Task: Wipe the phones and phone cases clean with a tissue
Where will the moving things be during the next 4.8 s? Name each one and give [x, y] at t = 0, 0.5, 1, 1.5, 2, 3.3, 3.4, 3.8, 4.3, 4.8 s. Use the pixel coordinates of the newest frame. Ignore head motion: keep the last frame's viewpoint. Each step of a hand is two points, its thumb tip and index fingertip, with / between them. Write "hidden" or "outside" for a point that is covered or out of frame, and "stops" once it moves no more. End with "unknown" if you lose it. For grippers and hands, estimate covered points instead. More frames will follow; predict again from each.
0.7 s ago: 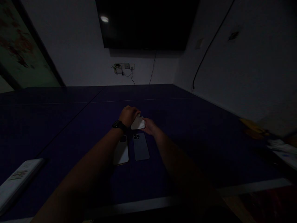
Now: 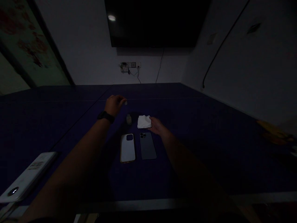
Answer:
white tissue: [144, 122] [145, 122] [144, 122] [144, 122] [148, 118] [133, 134] [131, 134] [140, 132] [130, 136] [133, 140]
white phone case with gold rim: [128, 148] [128, 148] [128, 148] [128, 142] [127, 136] [140, 150] stops
white dropper cap: [126, 102] [129, 109] [129, 113] stops
left hand: [126, 100]/[125, 101] [129, 107]/[129, 108] [129, 112]/[128, 113] unknown
right hand: [146, 115]/[143, 116] [147, 115]/[143, 117] [148, 116]/[144, 117] [148, 118]/[144, 117] [152, 116]/[149, 113] [136, 141]/[128, 136] [135, 142]/[127, 136] [144, 130]/[143, 138] [133, 145]/[125, 139] [137, 147]/[127, 144]

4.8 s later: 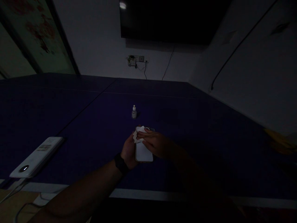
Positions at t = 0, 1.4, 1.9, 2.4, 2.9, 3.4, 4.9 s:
white tissue: [139, 134] [137, 138] [146, 119] [140, 128] [136, 130] [136, 135] [153, 125]
left hand: [138, 131]/[149, 131] [136, 130]/[146, 129] [134, 129]/[145, 128] [134, 130]/[144, 126] [134, 130]/[142, 129] [134, 131]/[142, 130] [135, 129]/[149, 130]
right hand: [142, 141]/[132, 137] [140, 141]/[135, 143] [150, 125]/[144, 122] [142, 134]/[134, 130] [137, 140]/[130, 134] [138, 145]/[129, 139] [163, 120]/[158, 131]

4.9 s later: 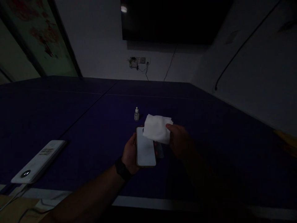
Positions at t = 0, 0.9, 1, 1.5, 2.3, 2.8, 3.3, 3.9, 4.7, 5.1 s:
white tissue: [157, 128] [141, 141] [141, 146] [154, 128] [149, 141] [148, 144] [149, 139] [145, 135] [141, 146] [141, 145]
left hand: [139, 132]/[153, 132] [138, 133]/[148, 132] [138, 133]/[149, 133] [136, 132]/[149, 130] [139, 134]/[150, 133] [139, 133]/[151, 133] [139, 132]/[151, 133] [136, 131]/[148, 130] [135, 131]/[146, 131] [135, 131]/[146, 129]
right hand: [167, 123]/[162, 134] [151, 149]/[142, 142] [151, 151]/[141, 146] [159, 138]/[152, 136] [154, 151]/[145, 148] [154, 150]/[145, 146] [154, 150]/[147, 145] [150, 147]/[142, 140] [146, 156]/[133, 152] [148, 155]/[135, 151]

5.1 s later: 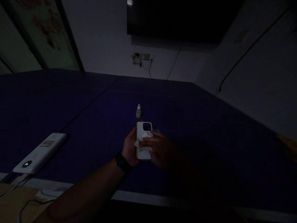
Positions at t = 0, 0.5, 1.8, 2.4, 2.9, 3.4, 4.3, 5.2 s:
white tissue: [142, 142] [171, 128] [149, 145] [145, 141] [143, 137] [148, 145] [148, 146] [152, 137]
right hand: [148, 152]/[137, 148] [174, 133]/[165, 130] [157, 151]/[147, 146] [154, 151]/[144, 146] [152, 149]/[142, 143] [155, 150]/[148, 148] [155, 150]/[148, 147] [158, 144]/[149, 138]

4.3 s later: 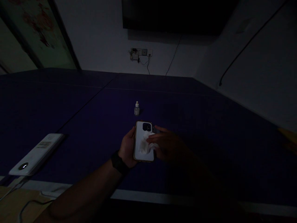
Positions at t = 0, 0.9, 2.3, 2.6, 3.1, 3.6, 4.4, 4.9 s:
white tissue: [147, 144] [151, 135] [147, 151] [148, 151] [141, 147] [145, 147] [145, 149] [144, 144]
left hand: [138, 127]/[150, 126] [136, 127]/[151, 127] [136, 127]/[151, 130] [135, 127]/[150, 129] [133, 126]/[148, 126] stops
right hand: [155, 148]/[147, 145] [157, 142]/[147, 136] [157, 162]/[145, 159] [157, 162]/[146, 159] [154, 157]/[142, 154] [154, 156]/[144, 155] [153, 157]/[142, 155] [155, 153]/[144, 150]

